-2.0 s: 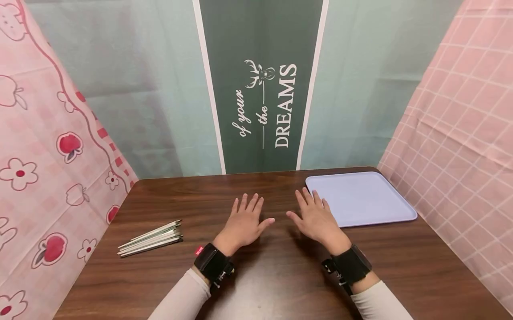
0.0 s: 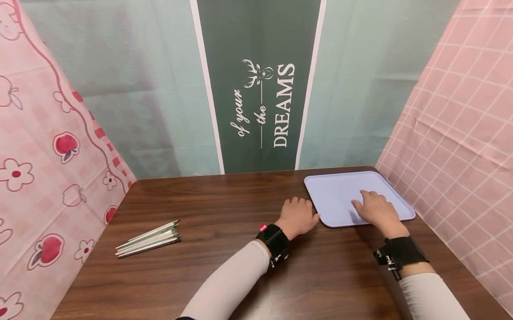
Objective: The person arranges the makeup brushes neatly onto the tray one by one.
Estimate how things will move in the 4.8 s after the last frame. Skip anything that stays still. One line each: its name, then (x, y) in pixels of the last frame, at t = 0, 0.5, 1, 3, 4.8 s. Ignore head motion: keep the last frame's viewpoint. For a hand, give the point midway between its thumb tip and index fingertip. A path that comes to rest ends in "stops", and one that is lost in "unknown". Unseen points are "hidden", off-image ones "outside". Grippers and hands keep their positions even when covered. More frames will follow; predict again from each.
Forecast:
lavender plastic tray: (358, 197) (358, 197) (357, 197) (346, 202) (310, 212)
left hand: (320, 212) (324, 212) (329, 213) (315, 225) (273, 240)
right hand: (367, 198) (388, 198) (407, 205) unknown

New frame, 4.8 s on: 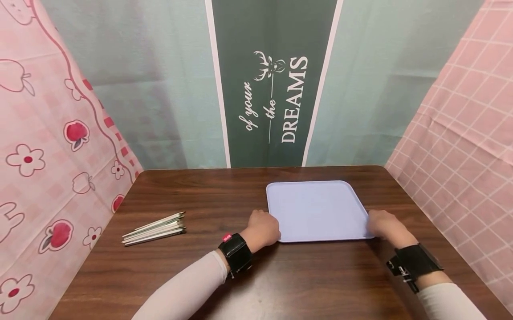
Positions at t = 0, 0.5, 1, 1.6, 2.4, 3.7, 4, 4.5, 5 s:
lavender plastic tray: (317, 210) (309, 213) (300, 215) (284, 218) (275, 221) stops
left hand: (278, 237) (266, 238) (254, 241) (237, 243) (225, 246) (214, 237) (198, 236) (184, 236) (173, 242)

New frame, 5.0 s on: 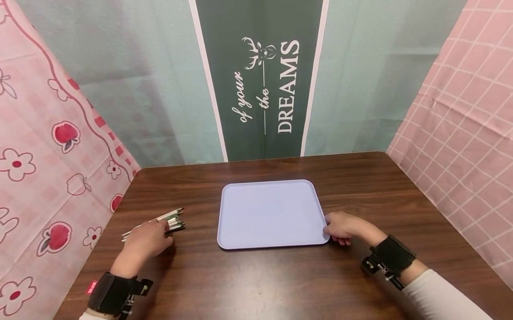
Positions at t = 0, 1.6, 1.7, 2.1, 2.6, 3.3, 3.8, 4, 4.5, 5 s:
black makeup brush: hidden (156, 240) (156, 240) (166, 241) (179, 238) (212, 228) (236, 220) (247, 218) (267, 215) (289, 214)
left hand: (170, 239) (166, 242) (166, 243) (175, 241) (191, 231) (220, 221) (244, 211) (253, 209) (273, 207) (292, 208)

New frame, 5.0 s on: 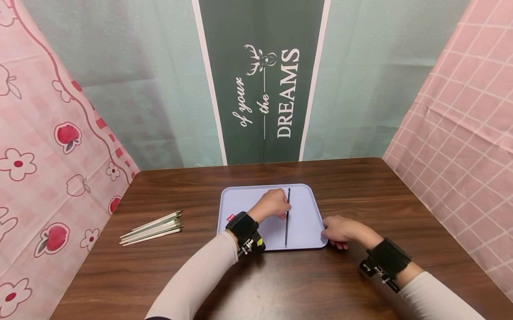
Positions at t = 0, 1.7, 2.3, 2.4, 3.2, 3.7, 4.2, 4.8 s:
black makeup brush: (288, 217) (310, 215) stops
left hand: (291, 211) (314, 211) (315, 213) (315, 213) (308, 213) (295, 216) (275, 215) (248, 213)

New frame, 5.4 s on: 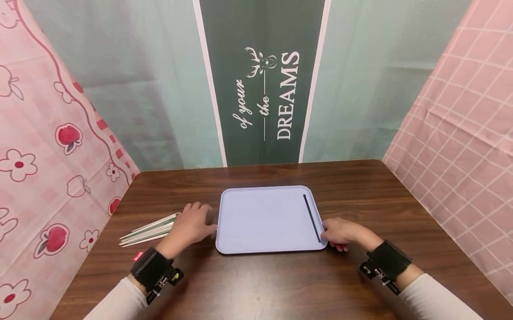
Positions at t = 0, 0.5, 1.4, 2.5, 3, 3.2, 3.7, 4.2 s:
white makeup brush: (151, 238) (151, 238) (151, 238) (153, 243) (157, 238) (163, 237) (179, 237) (194, 235)
left hand: (216, 220) (193, 225) (168, 235) (161, 244) (165, 239) (171, 236) (185, 232) (199, 229)

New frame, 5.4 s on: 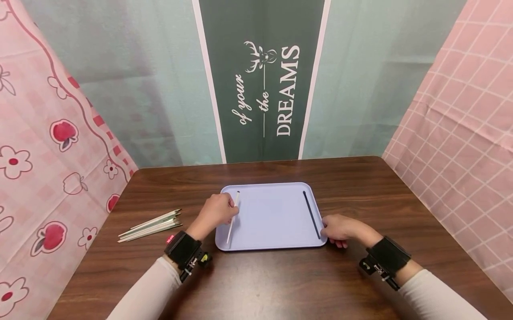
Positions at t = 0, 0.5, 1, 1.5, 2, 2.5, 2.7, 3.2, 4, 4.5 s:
white makeup brush: (233, 218) (250, 214) (264, 213) (278, 213) (289, 214) (297, 214) (300, 213) (302, 213) (305, 215) (305, 215)
left hand: (237, 212) (254, 210) (269, 208) (282, 210) (293, 210) (300, 210) (302, 210) (304, 210) (308, 212) (309, 213)

